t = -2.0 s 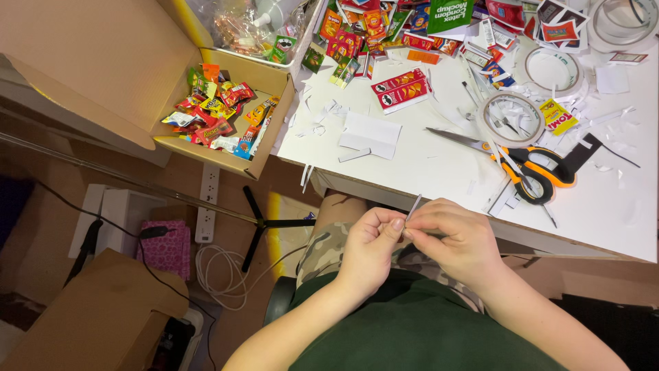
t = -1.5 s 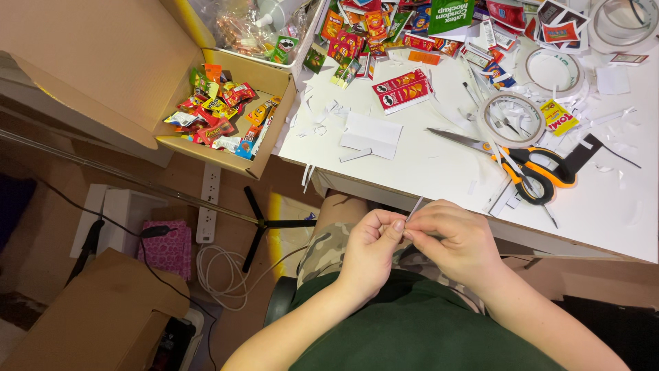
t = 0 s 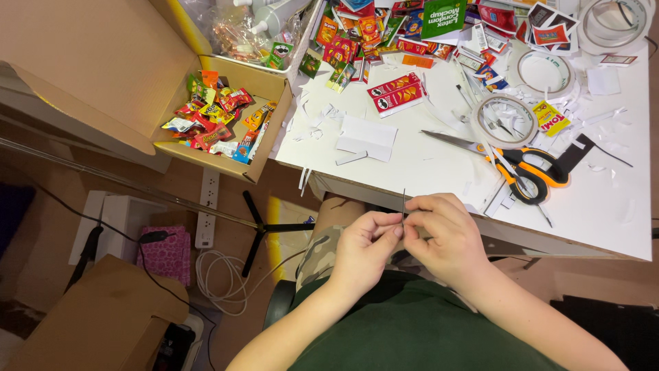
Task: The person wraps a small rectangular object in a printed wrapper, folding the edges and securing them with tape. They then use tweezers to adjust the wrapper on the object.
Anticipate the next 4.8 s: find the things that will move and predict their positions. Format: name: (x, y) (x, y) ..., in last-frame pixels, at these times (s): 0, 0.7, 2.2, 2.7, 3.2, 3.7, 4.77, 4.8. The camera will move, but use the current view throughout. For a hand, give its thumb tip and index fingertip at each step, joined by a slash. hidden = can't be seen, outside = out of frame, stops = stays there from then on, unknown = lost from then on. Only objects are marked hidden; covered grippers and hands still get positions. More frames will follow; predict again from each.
thin black strip: (404, 206) (402, 216) (397, 222) (404, 204) (382, 180) (412, 180) stops
white paper wrapper: (367, 138) (367, 138) (367, 138) (367, 138) (367, 138) (396, 158) (406, 182) (406, 182)
left hand: (398, 230)/(401, 217) (394, 231)/(396, 224) (391, 226)/(389, 221) (393, 207)/(389, 204) (348, 176)/(344, 164) (345, 172)/(343, 162) (389, 205)/(394, 193) (388, 205)/(394, 193)
right hand: (409, 219)/(410, 223) (492, 158)/(489, 156) (408, 225)/(409, 221) (416, 205)/(419, 199) (395, 195)/(391, 174) (420, 190)/(420, 173) (427, 179)/(426, 181) (427, 179)/(426, 181)

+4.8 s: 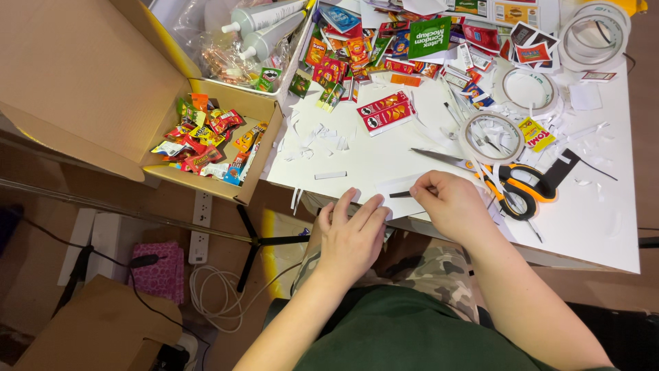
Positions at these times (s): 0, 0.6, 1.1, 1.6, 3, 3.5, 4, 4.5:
thin black strip: (403, 195) (399, 193) (400, 192) (408, 190) (406, 195) (410, 203) (420, 211) (425, 207)
white paper wrapper: (396, 199) (396, 199) (398, 198) (403, 191) (407, 192) (412, 202) (420, 215) (424, 212)
left hand: (380, 221)/(385, 210) (373, 220)/(390, 198) (374, 218)/(390, 195) (374, 218)/(391, 194) (386, 219)/(392, 207) (388, 212)/(393, 212) (389, 211)/(395, 208) (383, 230)/(391, 196)
right hand: (417, 195)/(416, 196) (414, 189)/(418, 191) (411, 190)/(417, 187) (400, 213)/(400, 195) (400, 221)/(398, 201) (416, 220)/(412, 202) (429, 241)/(428, 216) (450, 227)/(443, 227)

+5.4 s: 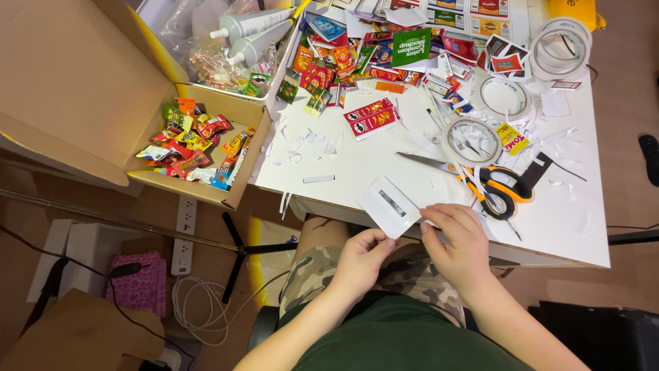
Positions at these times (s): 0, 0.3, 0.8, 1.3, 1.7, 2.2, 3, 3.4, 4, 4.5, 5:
left hand: (394, 238)/(399, 240) (402, 236)/(404, 233) (391, 229)/(396, 238) (393, 232)/(397, 237) (395, 235)/(393, 246) (396, 236)/(393, 245) (396, 239)/(395, 245) (393, 236)/(393, 242) (387, 229)/(380, 233) (376, 229)/(378, 239) (378, 221)/(378, 222)
right hand: (425, 221)/(422, 211) (416, 225)/(415, 220) (410, 224)/(410, 223) (407, 232)/(406, 231) (404, 234)/(406, 236) (405, 233)/(406, 237) (406, 232)/(407, 236) (412, 226)/(412, 230) (459, 193)/(454, 184) (412, 201)/(404, 190) (407, 202)/(400, 188)

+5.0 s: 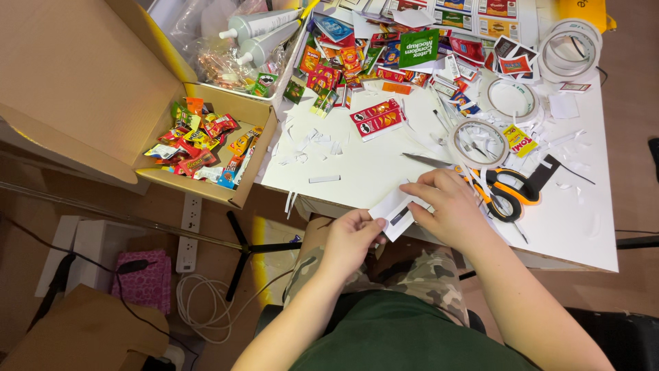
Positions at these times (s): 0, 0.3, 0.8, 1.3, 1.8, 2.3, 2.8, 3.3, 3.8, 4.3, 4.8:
thin black strip: (401, 214) (399, 213) (395, 210) (402, 198) (393, 200) (391, 201) (394, 199) (396, 194) (389, 188) stops
white paper wrapper: (397, 210) (392, 210) (390, 205) (398, 192) (394, 190) (389, 190) (393, 188) (394, 187) (385, 185) stops
left hand: (383, 222)/(383, 223) (386, 231)/(380, 217) (383, 226)/(374, 210) (379, 214)/(362, 195) (366, 230)/(375, 216) (370, 231)/(384, 211) (373, 227)/(383, 209) (376, 228)/(381, 212) stops
right hand: (412, 204)/(406, 189) (408, 210)/(391, 190) (404, 206)/(395, 196) (403, 214)/(404, 211) (395, 208)/(400, 208) (394, 205)/(400, 206) (404, 205)/(400, 196) (395, 233)/(390, 206) (398, 226)/(393, 204) (409, 206)/(404, 191) (412, 190)/(411, 177)

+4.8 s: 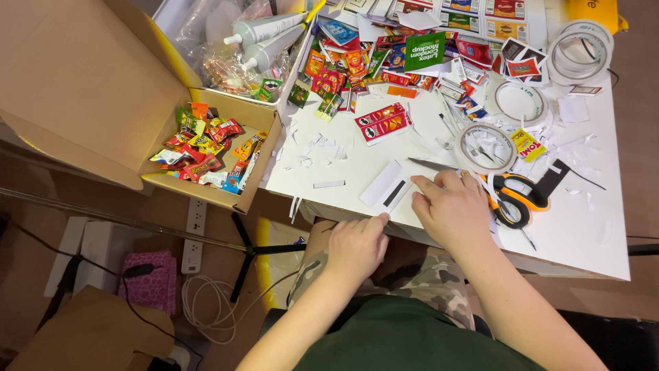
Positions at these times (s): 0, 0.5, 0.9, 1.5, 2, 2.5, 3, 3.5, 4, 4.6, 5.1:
thin black strip: (394, 193) (392, 203) (391, 200) (374, 191) (363, 188) (381, 199) (394, 195) stops
white paper wrapper: (388, 189) (389, 197) (386, 196) (369, 190) (356, 188) (374, 196) (383, 189) (381, 191) (381, 189) (385, 186) (387, 185)
left hand: (380, 232)/(384, 221) (378, 225)/(368, 219) (383, 232)/(366, 218) (375, 227)/(354, 204) (371, 225)/(365, 220) (361, 218)/(350, 217) (376, 225)/(377, 220) (374, 226)/(377, 225) (376, 223)/(377, 221) (376, 219)/(380, 217) (382, 222)/(383, 217)
right hand: (418, 195)/(417, 182) (393, 220)/(392, 215) (391, 221)/(388, 218) (382, 222)/(380, 218) (379, 216)/(375, 209) (378, 225)/(374, 224) (379, 219)/(378, 215) (382, 220)/(379, 217) (378, 220)/(378, 216) (384, 217)/(379, 212) (388, 215)/(384, 213)

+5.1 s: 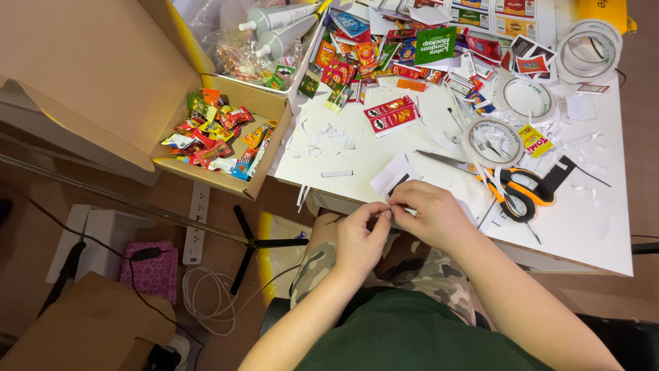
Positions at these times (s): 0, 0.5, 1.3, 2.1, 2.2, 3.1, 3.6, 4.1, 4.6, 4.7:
thin black strip: (398, 183) (397, 187) (391, 186) (395, 190) (393, 191) (389, 222) (396, 208) (401, 212) (401, 219) (401, 223)
white paper wrapper: (394, 177) (392, 180) (390, 181) (393, 185) (391, 185) (395, 216) (405, 205) (410, 214) (414, 221) (413, 225)
thin white tape backing strip: hidden hidden (404, 185) (430, 187) (444, 180) hidden hidden hidden hidden hidden
left hand: (388, 213)/(390, 208) (387, 213)/(389, 211) (388, 213)/(391, 210) (371, 211)/(376, 211) (369, 213)/(373, 212) (365, 204)/(372, 206) (394, 213)/(390, 203) (398, 219)/(386, 200) (395, 223)/(400, 208) (396, 225)/(403, 211)
right hand: (395, 207)/(391, 204) (393, 207)/(390, 208) (395, 216)/(393, 209) (448, 177)/(447, 180) (467, 170)/(466, 170) (405, 217)/(400, 192) (418, 205)/(420, 187) (419, 211)/(422, 190) (435, 199)/(433, 184) (434, 203)/(431, 192)

